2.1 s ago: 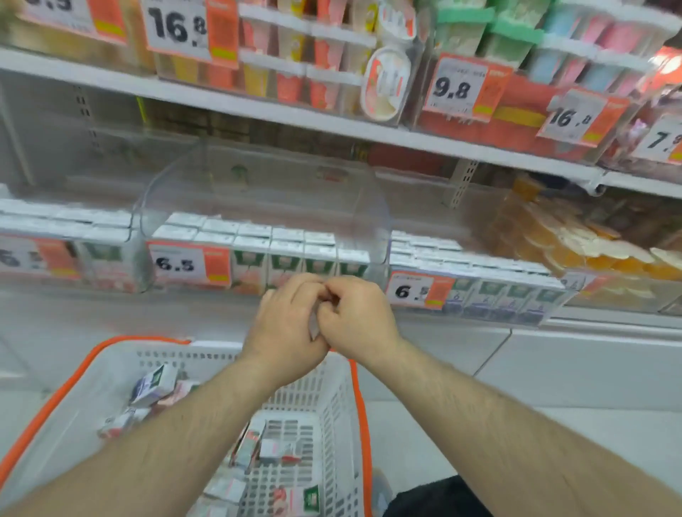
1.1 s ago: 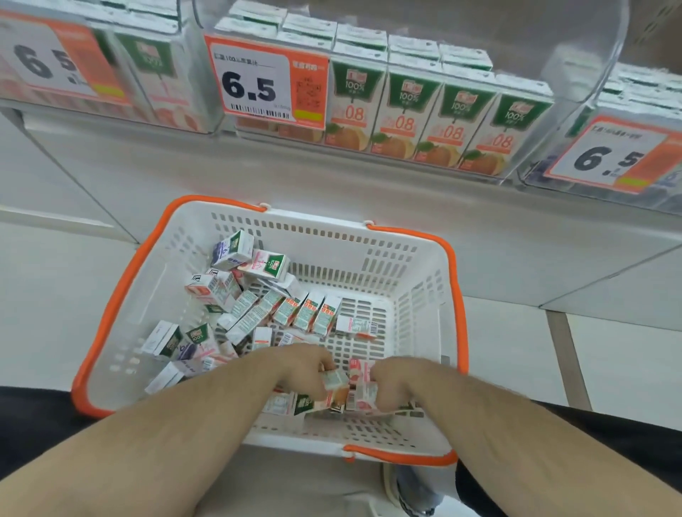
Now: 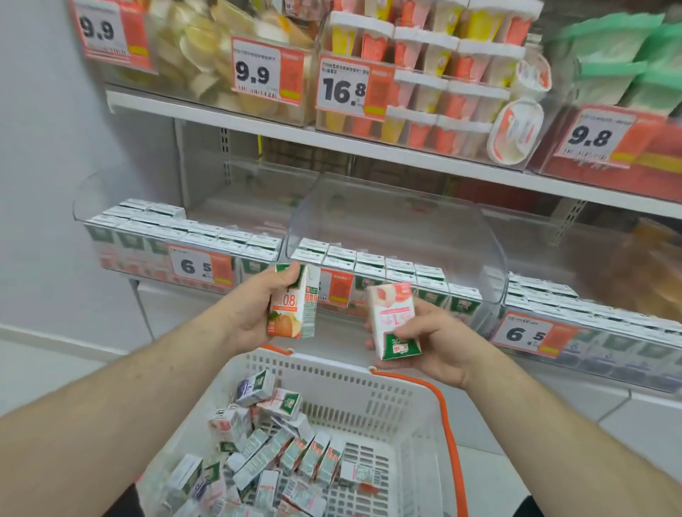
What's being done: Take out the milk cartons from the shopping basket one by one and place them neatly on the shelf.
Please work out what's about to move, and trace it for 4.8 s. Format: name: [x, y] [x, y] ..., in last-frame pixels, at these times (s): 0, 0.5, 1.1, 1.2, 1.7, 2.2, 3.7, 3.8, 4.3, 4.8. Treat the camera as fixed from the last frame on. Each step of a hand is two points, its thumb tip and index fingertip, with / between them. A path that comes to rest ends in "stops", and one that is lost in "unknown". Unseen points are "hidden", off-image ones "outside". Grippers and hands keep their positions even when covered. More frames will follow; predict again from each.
small carton with orange fruit print: [293, 302] [292, 344] [262, 309] [243, 294] [169, 274] hidden [194, 270] [215, 273] [306, 302] [382, 279]
small pink peach carton: [393, 321] [361, 310] [287, 262] [264, 247] [216, 193] [196, 211] [192, 216] stops
left hand: [303, 272]/[315, 277] [320, 301]/[333, 294] [296, 278]/[303, 241] [275, 262]/[277, 223] [158, 223]/[168, 201] [183, 230]/[182, 223] [182, 205]/[183, 221] [190, 210]/[204, 220] [276, 228]/[303, 240] [370, 289]/[371, 262]
right hand: [384, 347]/[367, 311] [356, 324]/[360, 282] [285, 287]/[298, 231] [265, 269]/[277, 217] [219, 202]/[226, 186] [202, 222]/[207, 220] [209, 156]/[213, 188] [216, 153]/[216, 183] [287, 277]/[300, 283] [376, 291]/[389, 254]

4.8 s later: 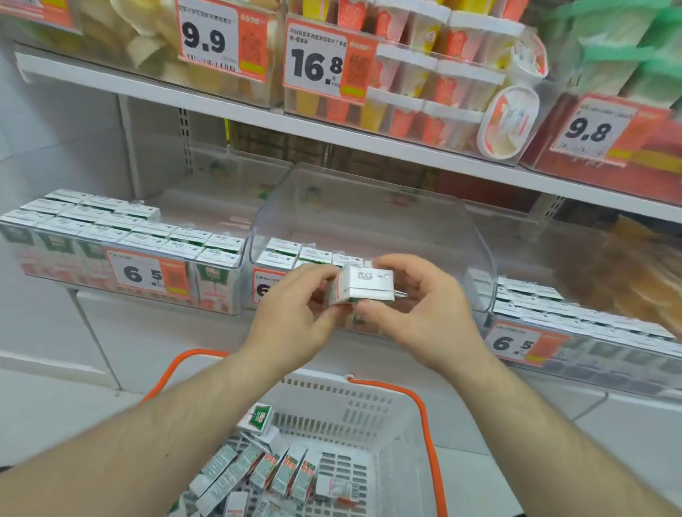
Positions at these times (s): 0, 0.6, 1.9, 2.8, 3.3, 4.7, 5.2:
small carton with orange fruit print: [360, 288] [459, 261] hidden [443, 284] stops
small pink peach carton: [337, 489] [337, 489] [337, 489] [337, 489] [333, 486] [316, 331] [276, 306]
small pink peach carton: hidden hidden hidden outside outside [220, 379] hidden
left hand: [347, 301]/[348, 270] [354, 311]/[362, 267] [347, 319]/[363, 272] outside/[260, 499] outside [259, 335]/[267, 325] [284, 327]/[285, 290]
right hand: [353, 307]/[368, 262] [491, 227]/[480, 258] [414, 273]/[431, 265] [344, 510]/outside [343, 516]/[344, 475] [322, 359]/[311, 332] [298, 334]/[294, 284]

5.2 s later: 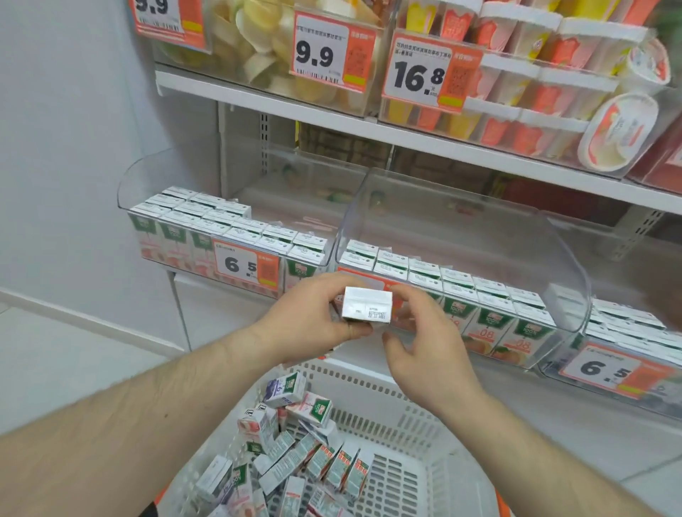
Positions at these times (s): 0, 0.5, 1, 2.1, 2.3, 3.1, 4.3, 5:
small pink peach carton: [367, 306] [338, 277] [298, 248] [270, 180] [267, 204] [259, 218] hidden [261, 217]
small pink peach carton: hidden hidden hidden hidden hidden [210, 269] [260, 216] [291, 209]
left hand: [374, 326]/[381, 292] [340, 301]/[346, 254] [323, 275]/[309, 241] [242, 220]/[201, 184] [242, 229]/[218, 212] [203, 200]/[207, 204] [277, 245]/[252, 203] [275, 243]/[244, 219]
right hand: [384, 334]/[382, 287] [312, 291]/[330, 271] [326, 278]/[322, 209] [265, 192]/[270, 172] [258, 217]/[269, 208] [260, 223]/[269, 231] [252, 232]/[270, 201] [298, 206]/[298, 195]

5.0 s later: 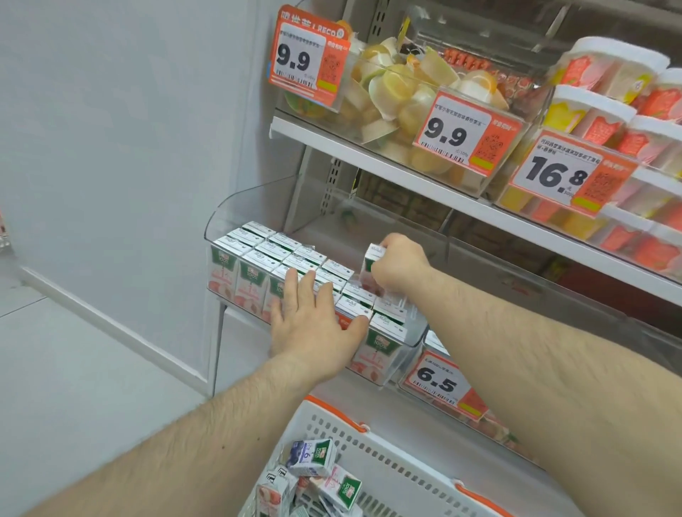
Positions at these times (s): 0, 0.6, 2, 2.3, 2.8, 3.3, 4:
small pink peach carton: [374, 269] [364, 282] stops
small pink peach carton: [338, 486] [338, 486] [338, 486] [338, 486] [338, 487] [382, 479] [444, 439]
small purple grape carton: [311, 456] [311, 456] [311, 456] [323, 455] [320, 461] [353, 426] [326, 417]
left hand: [361, 308]/[326, 272] [362, 309]/[322, 270] outside/[278, 511] [314, 478]/[320, 438] [306, 476]/[334, 447] [357, 465]/[369, 423] [381, 394]/[389, 393]
right hand: [382, 267]/[381, 254] [363, 278]/[360, 288] [379, 502]/outside [351, 515]/[365, 499] [335, 489]/[351, 500] [390, 486]/[404, 466] [442, 464]/[454, 394]

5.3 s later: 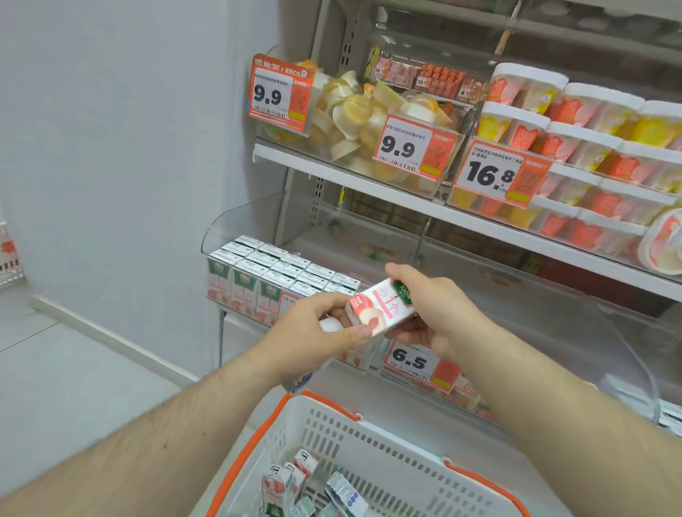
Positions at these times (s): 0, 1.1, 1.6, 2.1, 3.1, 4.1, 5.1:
small pink peach carton: [382, 306] [379, 287] [375, 289] [371, 292] [375, 292] [375, 292] hidden
small purple grape carton: [303, 375] hidden hidden hidden [384, 362] [518, 393] outside
left hand: [369, 329]/[368, 309] [352, 309]/[341, 300] [345, 307]/[340, 298] [342, 299]/[341, 307] [366, 296]/[382, 314] [528, 371]/[516, 388] outside/[666, 364]
right hand: [382, 269]/[382, 298] [366, 260]/[373, 263] unknown

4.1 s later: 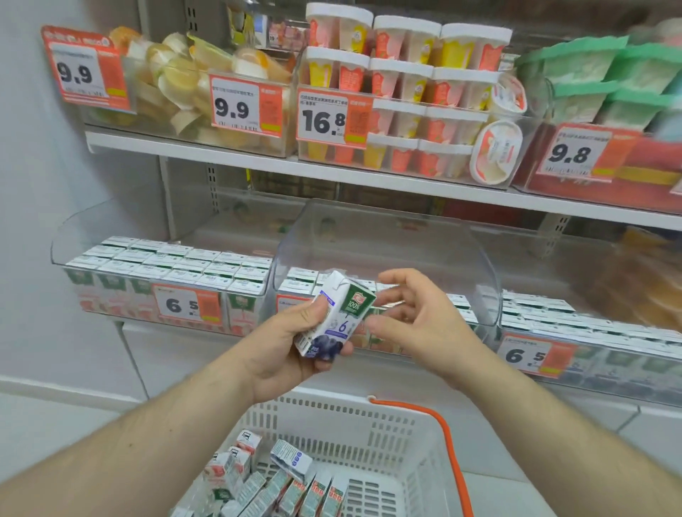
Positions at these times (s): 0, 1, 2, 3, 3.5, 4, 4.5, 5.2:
small purple grape carton: [335, 317] [612, 277] [577, 308] [548, 302] [555, 304] [555, 304] hidden hidden
left hand: [342, 295]/[357, 314] [527, 295]/[506, 263] [507, 307]/[496, 265] [509, 309]/[496, 266] [515, 310]/[501, 268] [470, 353]/[472, 325] [336, 498]/[347, 495] outside
right hand: [358, 322]/[372, 282] [636, 255]/[629, 269] [557, 289]/[575, 309] [509, 260]/[511, 289] [554, 255]/[551, 290] [499, 337]/[505, 373] [364, 493]/[387, 512] outside

